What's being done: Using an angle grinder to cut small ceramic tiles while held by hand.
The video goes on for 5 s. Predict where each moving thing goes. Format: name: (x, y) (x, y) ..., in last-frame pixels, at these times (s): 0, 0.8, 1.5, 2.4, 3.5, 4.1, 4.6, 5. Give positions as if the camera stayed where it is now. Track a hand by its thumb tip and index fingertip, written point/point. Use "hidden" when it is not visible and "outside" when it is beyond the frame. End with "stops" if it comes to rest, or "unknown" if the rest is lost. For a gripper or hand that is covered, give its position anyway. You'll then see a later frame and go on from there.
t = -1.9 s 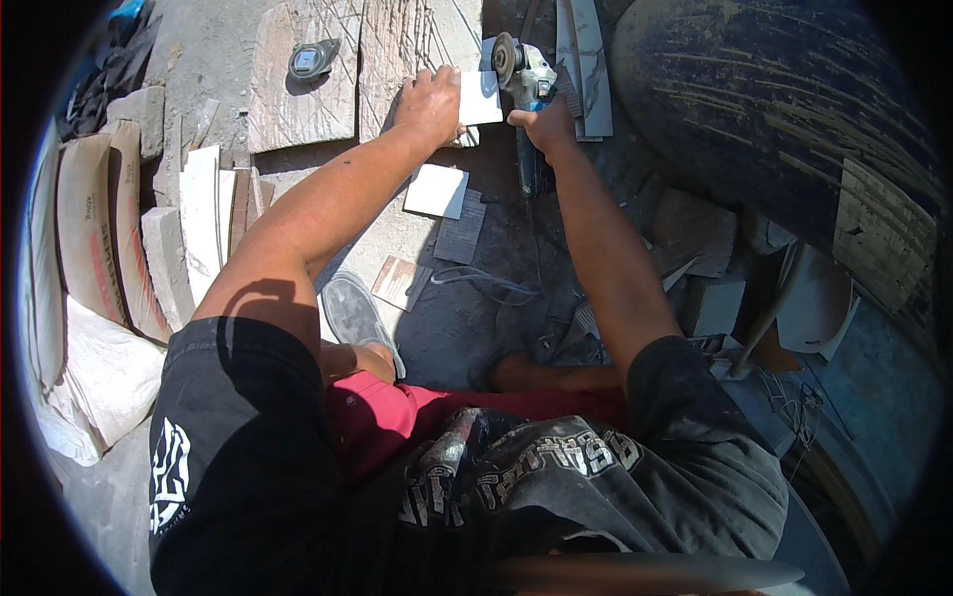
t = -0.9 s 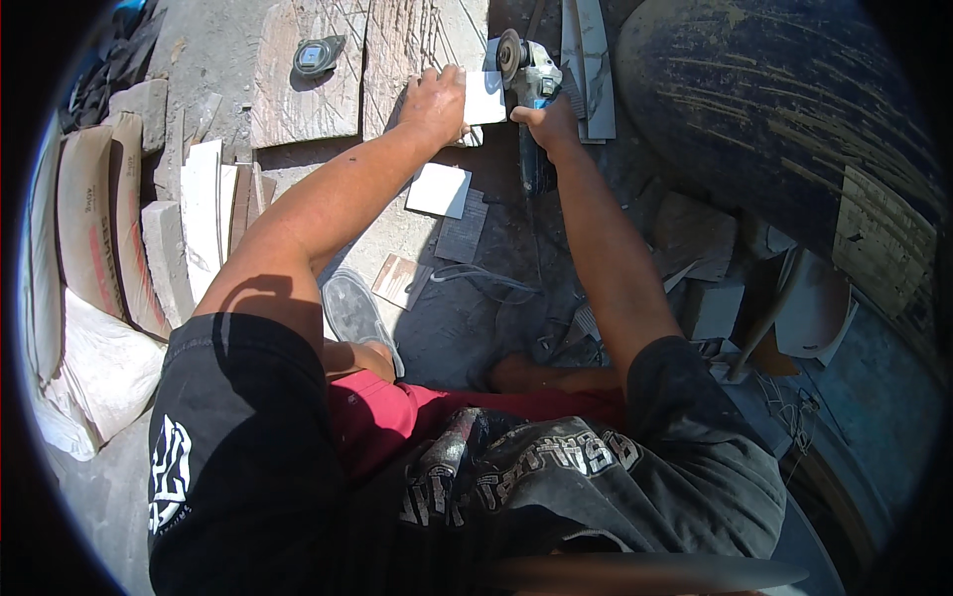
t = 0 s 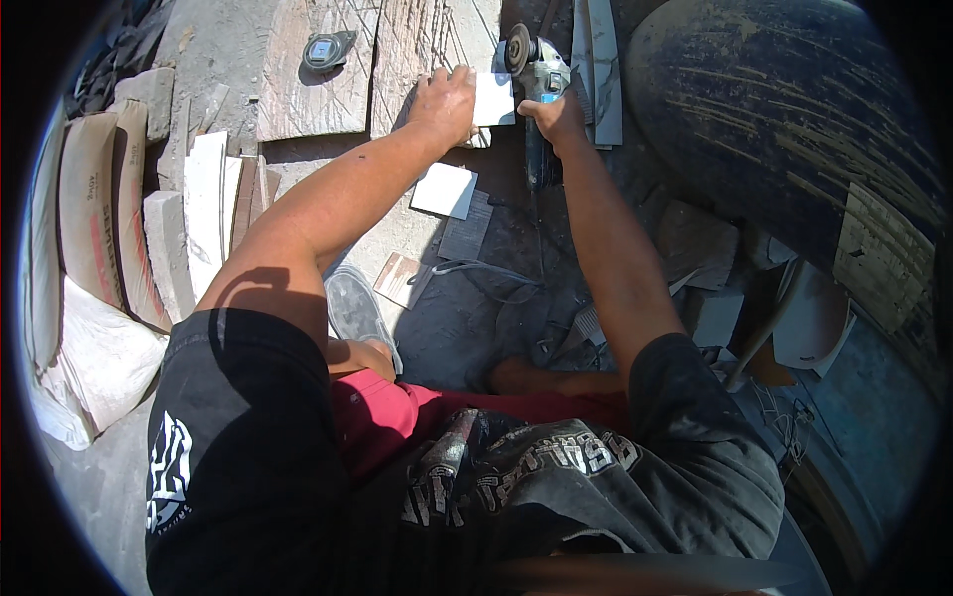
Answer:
blue and grey angle grinder: (545, 95) (543, 104) (576, 149) (566, 151) (474, 91) (472, 83) stops
white rectangular ceramic tile: (485, 100) (483, 99) (483, 98) (480, 111) (436, 98) stops
left hand: (469, 125)/(469, 73) (468, 124)/(467, 73) (466, 127)/(467, 75) (543, 237)/(552, 209) (414, 120)/(427, 69) (421, 120)/(425, 72) (414, 120)/(422, 72) (415, 120)/(416, 81)
right hand: (519, 109)/(554, 89) (519, 120)/(557, 107) (555, 148)/(566, 142) (568, 159)/(547, 141) (461, 112)/(493, 98) (475, 100)/(493, 92) stops

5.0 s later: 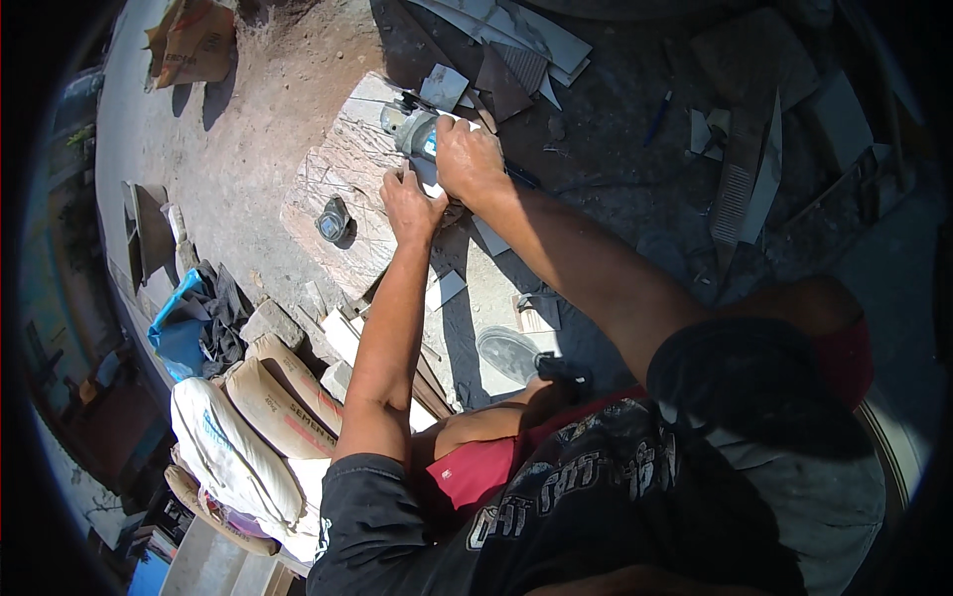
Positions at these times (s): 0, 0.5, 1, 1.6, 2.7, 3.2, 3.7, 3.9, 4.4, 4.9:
blue and grey angle grinder: (430, 142) (431, 142) (434, 142) (435, 142) (444, 143) (446, 144) (449, 145) (450, 145) (453, 149) (461, 151)
right hand: (447, 147)/(451, 130) (449, 156)/(453, 130) (452, 154)/(454, 129) (455, 155)/(457, 132) (458, 160)/(461, 134) (458, 164)/(464, 139) (462, 164)/(468, 141) (460, 164)/(468, 141) (469, 173)/(473, 141) (474, 168)/(479, 141)

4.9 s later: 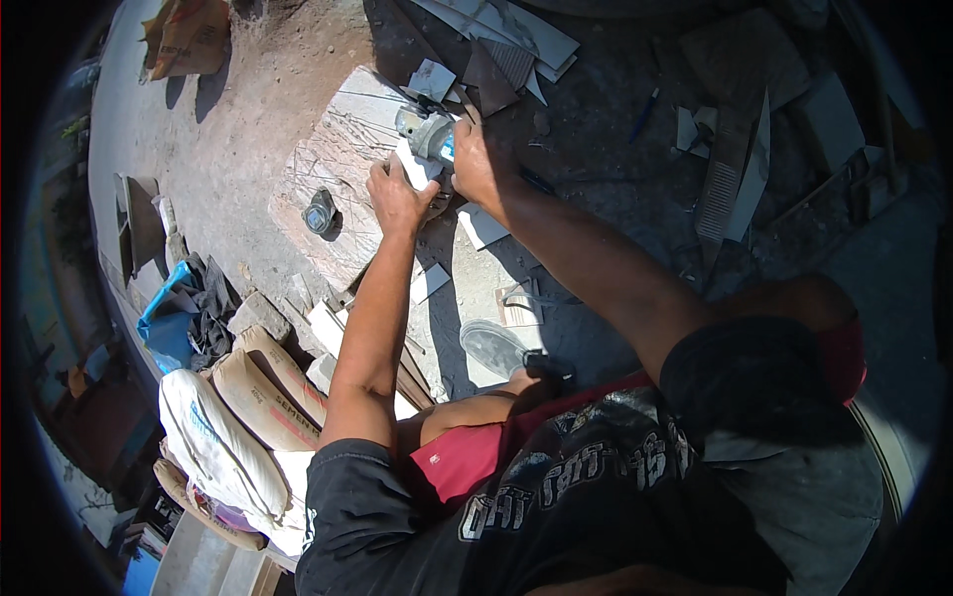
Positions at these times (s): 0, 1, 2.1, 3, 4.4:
blue and grey angle grinder: (447, 145) (420, 136) (425, 138) (445, 143) (448, 148)
right hand: (459, 161)/(466, 135) (436, 136)/(440, 121) (440, 141)/(444, 127) (458, 166)/(465, 132) (465, 161)/(468, 136)

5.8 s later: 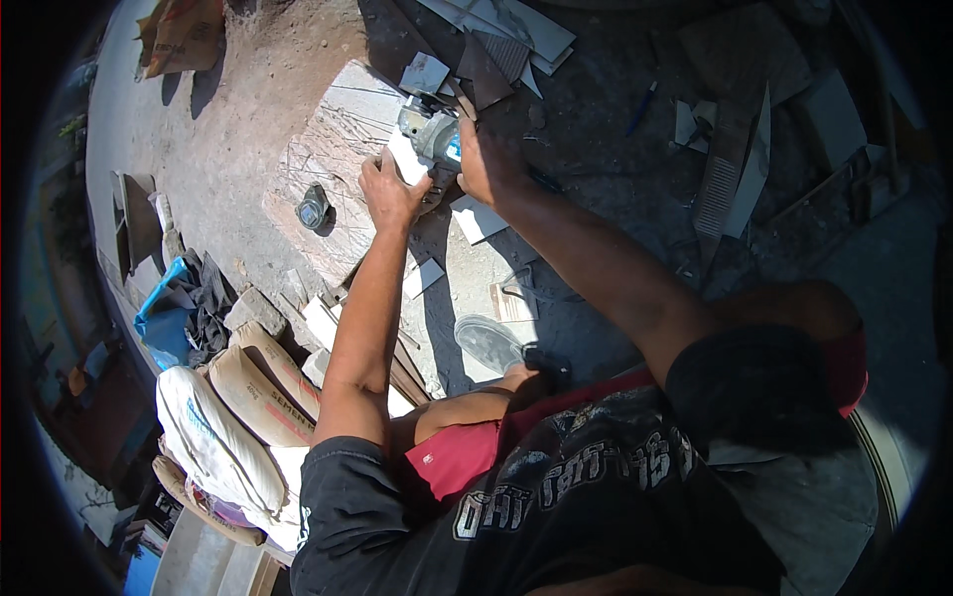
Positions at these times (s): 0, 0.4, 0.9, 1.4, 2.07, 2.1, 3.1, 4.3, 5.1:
blue and grey angle grinder: (451, 146) (454, 145) (459, 147) (474, 143) (523, 99) (524, 102) (521, 112) (530, 118) (495, 117)
white rectangular ceramic tile: (408, 152) (408, 151) (410, 147) (413, 142) (418, 142) (420, 143) (405, 174) (415, 157) (370, 150)
left hand: (424, 178)/(385, 149) (424, 177)/(386, 149) (427, 177)/(385, 149) (430, 175)/(385, 150) (435, 157)/(390, 160) (426, 154)/(386, 159) (483, 191)/(476, 179) (444, 186)/(417, 107) (432, 150)/(369, 122)
right hand: (470, 163)/(471, 133) (471, 168)/(473, 124) (471, 174)/(476, 127) (480, 176)/(495, 129) (504, 132)/(528, 94) (503, 130)/(526, 94) (513, 145)/(507, 115) (527, 123)/(513, 116) (500, 132)/(482, 122)

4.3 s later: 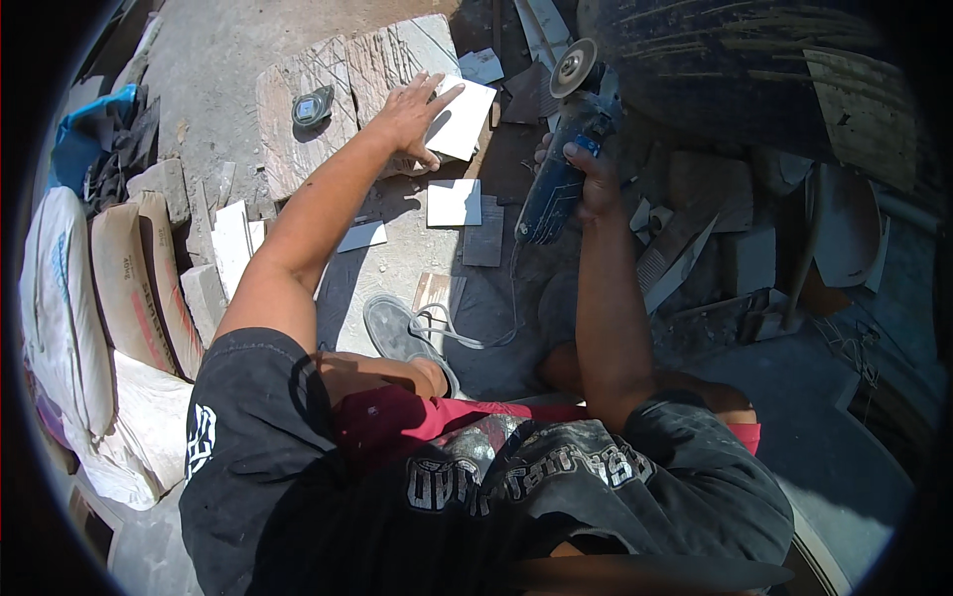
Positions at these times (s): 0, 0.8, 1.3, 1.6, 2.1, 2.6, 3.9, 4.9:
blue and grey angle grinder: (570, 146) (554, 128) (522, 102) (512, 102) (550, 94) (540, 97) (412, 89) (415, 89)
white rectangular ceramic tile: (457, 118) (424, 87) (414, 94) (414, 94) (421, 92) (436, 90) (398, 106) (401, 107)
left hand: (433, 163)/(463, 85) (445, 127)/(417, 69) (531, 220)/(523, 173) (517, 222)/(522, 188) (433, 143)/(414, 87) (436, 137)/(418, 60) (388, 147)/(379, 132) (388, 152)/(383, 134)
right hand: (571, 147)/(553, 138) (559, 140)/(533, 127) (505, 102)/(522, 79) (502, 123)/(479, 97) (526, 122)/(534, 93) (518, 127)/(541, 94) (413, 121)/(436, 91) (417, 120)/(438, 92)

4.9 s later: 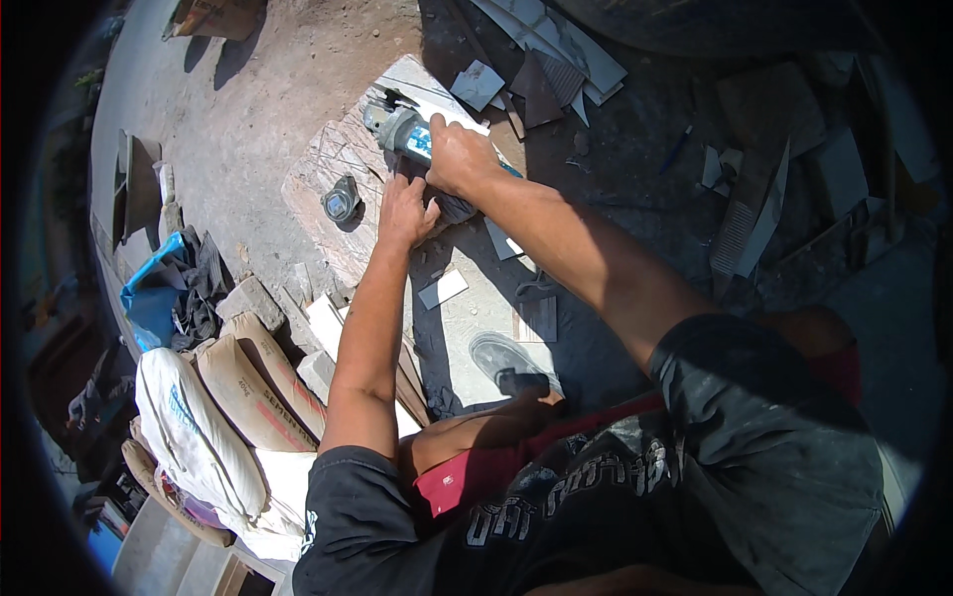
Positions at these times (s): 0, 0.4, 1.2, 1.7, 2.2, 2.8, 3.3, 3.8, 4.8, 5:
blue and grey angle grinder: (421, 143) (421, 142) (421, 142) (424, 142) (424, 143) (426, 144) (428, 146) (432, 147) (441, 149) (443, 151)
right hand: (439, 171)/(445, 134) (438, 172)/(445, 134) (439, 171)/(446, 134) (441, 170)/(447, 134) (443, 171)/(449, 136) (446, 173)/(450, 137) (448, 174)/(453, 137) (454, 178)/(457, 140) (462, 181)/(465, 144) (463, 182)/(467, 145)

